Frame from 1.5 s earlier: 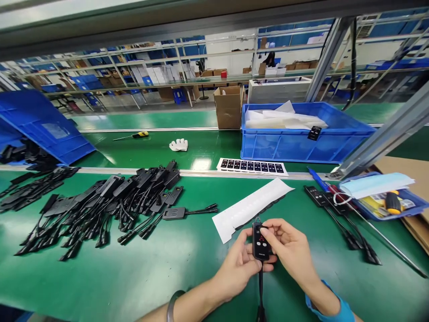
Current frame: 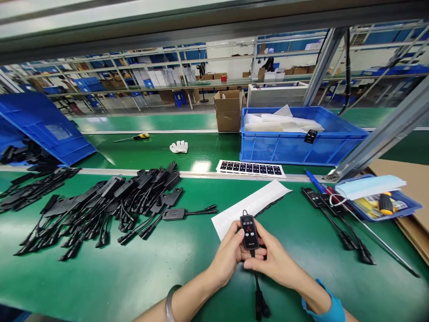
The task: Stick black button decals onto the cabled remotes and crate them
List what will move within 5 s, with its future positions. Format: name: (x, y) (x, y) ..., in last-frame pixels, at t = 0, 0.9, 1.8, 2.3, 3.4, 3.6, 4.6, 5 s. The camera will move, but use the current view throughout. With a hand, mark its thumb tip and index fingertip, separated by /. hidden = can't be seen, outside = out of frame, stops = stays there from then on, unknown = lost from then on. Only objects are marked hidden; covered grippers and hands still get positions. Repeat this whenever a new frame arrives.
black cabled remote: (249, 232) hidden hidden hidden (312, 207) stops
black cabled remote: (174, 214) (174, 214) (174, 214) (169, 215) (244, 222) (250, 229) (260, 235) (262, 235)
white decal backing sheet: (251, 205) (257, 206) (251, 203) (242, 194) stops
black button decal: hidden hidden (286, 210) (302, 190) (282, 217) (276, 224) (263, 235) (265, 236)
black button decal: hidden hidden (271, 202) (258, 192) stops
black button decal: hidden hidden (263, 208) (249, 194) stops
black button decal: hidden hidden (252, 203) (240, 193) stops
black button decal: hidden hidden (242, 200) (231, 193) stops
black button decal: hidden hidden (233, 198) (224, 192) stops
left hand: (246, 228)/(251, 228) (238, 230)/(241, 215) (215, 201)/(208, 187) (202, 208)/(199, 186) (240, 215)/(249, 213) (251, 240)/(254, 217) (264, 248)/(261, 223) (266, 250)/(261, 224)
right hand: (246, 257)/(246, 215) (302, 205)/(293, 189) (289, 196)/(287, 196) (314, 190)/(312, 188) (295, 206)/(288, 208) (287, 210)/(282, 213) (262, 222)/(264, 224) (262, 222)/(265, 223)

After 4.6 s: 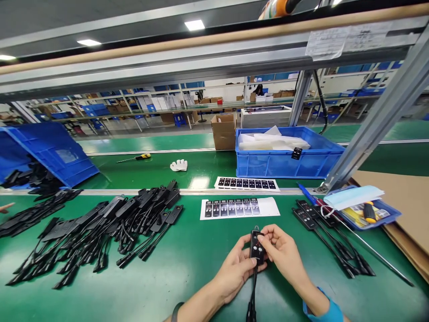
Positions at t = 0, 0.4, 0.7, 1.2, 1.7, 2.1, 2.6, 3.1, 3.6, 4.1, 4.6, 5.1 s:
black cabled remote: (257, 247) (258, 247) (259, 248) (251, 243) (249, 241) (279, 220) (296, 221) stops
black cabled remote: hidden hidden hidden hidden hidden hidden hidden hidden (215, 216) (244, 247) (252, 248) (254, 248)
white decal backing sheet: (239, 207) (239, 207) (239, 207) (239, 207) (239, 207) (239, 207) (235, 213) (230, 206) stops
black button decal: (257, 246) (259, 247) (259, 248) (251, 243) (248, 236) (279, 220) (296, 221) stops
black button decal: (255, 206) (255, 206) (255, 206) (255, 206) (255, 206) (255, 206) (255, 213) (266, 215) (260, 222) (257, 242) (253, 248) (254, 248)
left hand: (262, 261)/(258, 237) (264, 263)/(259, 238) (266, 262)/(262, 243) (248, 238)/(254, 237) (252, 240)/(251, 238) (239, 237)/(238, 219) (235, 236)/(233, 219) (175, 215)/(174, 212) (214, 216)/(216, 206) (257, 254)/(250, 248) (261, 273)/(258, 244) (262, 264)/(258, 242)
right hand: (258, 235)/(261, 237) (258, 235)/(262, 237) (258, 236)/(262, 237) (247, 258)/(246, 227) (252, 242)/(246, 225) (285, 228)/(279, 215) (256, 203)/(255, 206) (275, 214)/(275, 211) (271, 220)/(268, 219) (259, 229)/(259, 228) (252, 237)/(251, 236) (254, 235)/(256, 228)

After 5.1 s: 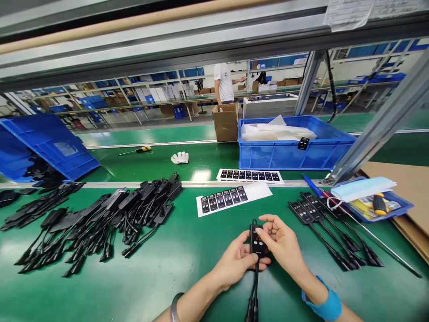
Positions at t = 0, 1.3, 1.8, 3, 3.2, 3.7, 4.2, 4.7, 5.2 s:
black cabled remote: (257, 240) (257, 240) (258, 242) (250, 233) (254, 223) hidden hidden hidden hidden
white decal backing sheet: (233, 198) (233, 198) (233, 198) (233, 198) (233, 198) (233, 206) (232, 206) (235, 206) (230, 200)
black button decal: (258, 240) (259, 241) (259, 242) (250, 230) (254, 222) hidden hidden hidden hidden
black button decal: (242, 193) (242, 193) (242, 193) (242, 193) (242, 193) (242, 193) (242, 193) (237, 214) (249, 243)
left hand: (267, 256)/(261, 234) (264, 252)/(261, 232) (263, 249)/(263, 236) (252, 232)/(253, 227) (248, 230)/(248, 215) (232, 225)/(231, 212) (227, 221)/(226, 208) (221, 220)/(223, 211) (172, 202)/(173, 197)
right hand: (257, 227)/(259, 220) (256, 230)/(260, 231) (256, 229)/(259, 224) (251, 236)/(248, 215) (256, 231)/(253, 210) (270, 206)/(265, 199) (259, 197)/(258, 198) (245, 195)/(246, 198) (264, 219)/(266, 217)

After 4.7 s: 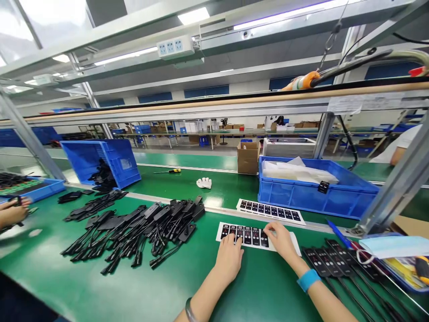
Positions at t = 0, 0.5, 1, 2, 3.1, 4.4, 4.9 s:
black cabled remote: hidden hidden (243, 236) (282, 279) (282, 281) (333, 247) hidden
black button decal: (265, 238) (278, 256) (290, 256) (284, 273) (284, 276) hidden hidden
left hand: (241, 250)/(243, 241) (198, 222)/(198, 217) (248, 241)/(247, 235) (292, 305)/(285, 276) (292, 299)/(286, 277) (249, 251)/(246, 234) (248, 254)/(246, 239)
right hand: (266, 228)/(267, 232) (287, 256)/(288, 255) (301, 253)/(296, 252) (285, 264)/(285, 270) (284, 266)/(285, 259) (339, 256)/(334, 244) (290, 239)/(283, 234)

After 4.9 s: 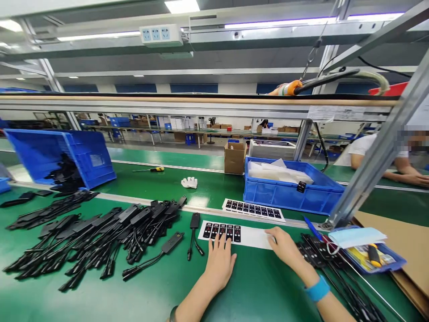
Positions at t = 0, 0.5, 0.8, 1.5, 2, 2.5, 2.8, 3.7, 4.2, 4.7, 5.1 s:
black cabled remote: (195, 221) (195, 221) (195, 219) (256, 272) (262, 278) (263, 278) (263, 279) (255, 272) (299, 249) hidden hidden
black button decal: (237, 233) (242, 230) (263, 250) (269, 257) (264, 275) (265, 275) (265, 276) (256, 265) hidden hidden hidden
left hand: (232, 254)/(230, 239) (221, 240)/(229, 233) (194, 225)/(191, 215) (264, 288)/(258, 267) (270, 296)/(265, 271) (271, 290)/(265, 272) (271, 291)/(265, 274) (260, 267)/(257, 266) (229, 253)/(230, 238) (221, 258)/(225, 241) (212, 252)/(221, 235)
right hand: (271, 237)/(266, 232) (250, 226)/(247, 229) (275, 249)/(273, 248) (279, 251)/(277, 254) (266, 261)/(266, 266) (266, 261)/(266, 265) (267, 263)/(267, 265) (259, 270)/(253, 252) (301, 253)/(302, 248) (251, 232)/(246, 228) (239, 226)/(238, 230)

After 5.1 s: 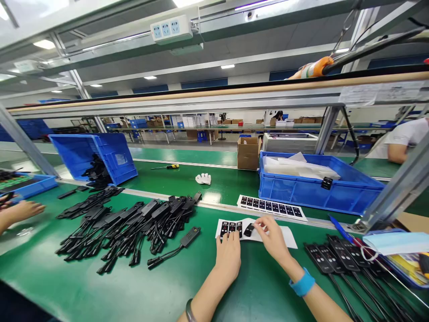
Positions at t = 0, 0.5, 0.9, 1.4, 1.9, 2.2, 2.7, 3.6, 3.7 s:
black cabled remote: (190, 237) (214, 223) (269, 269) (282, 281) (283, 282) (283, 282) (276, 274) (304, 246) (313, 249)
black button decal: (249, 230) (289, 253) (289, 268) (285, 279) (285, 279) (285, 280) (278, 269) (304, 244) (314, 248)
left hand: (229, 248)/(237, 232) (215, 227)/(211, 224) (288, 289)/(275, 266) (296, 311)/(284, 274) (297, 303)/(286, 274) (296, 304)/(286, 275) (277, 269)/(280, 267) (257, 256)/(256, 240) (247, 252)/(247, 237)
right hand: (257, 224)/(255, 227) (301, 252)/(298, 249) (294, 255)/(291, 257) (285, 264)/(284, 267) (284, 265)/(284, 267) (285, 267)/(284, 267) (274, 281)/(273, 253) (306, 255)/(302, 244) (318, 256)/(315, 246)

